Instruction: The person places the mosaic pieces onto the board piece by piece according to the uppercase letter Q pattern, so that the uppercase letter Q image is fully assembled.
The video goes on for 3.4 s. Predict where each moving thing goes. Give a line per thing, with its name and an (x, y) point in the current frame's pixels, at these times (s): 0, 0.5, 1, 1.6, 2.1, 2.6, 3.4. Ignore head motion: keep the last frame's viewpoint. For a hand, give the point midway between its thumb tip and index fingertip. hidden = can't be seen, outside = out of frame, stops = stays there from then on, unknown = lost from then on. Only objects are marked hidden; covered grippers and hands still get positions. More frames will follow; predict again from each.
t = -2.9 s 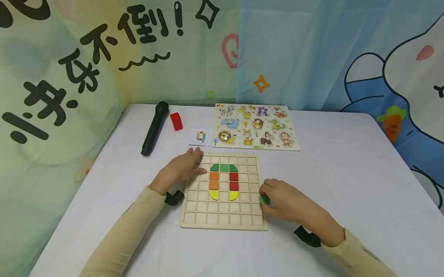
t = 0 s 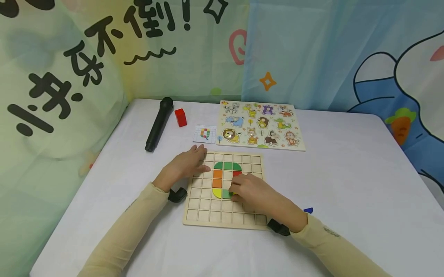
blue semicircle mosaic piece: (309, 210) hidden hidden (309, 210) (295, 202) (272, 201) hidden
right hand: (238, 195) (261, 191) (294, 195) (309, 210) (296, 202) (274, 201) unknown

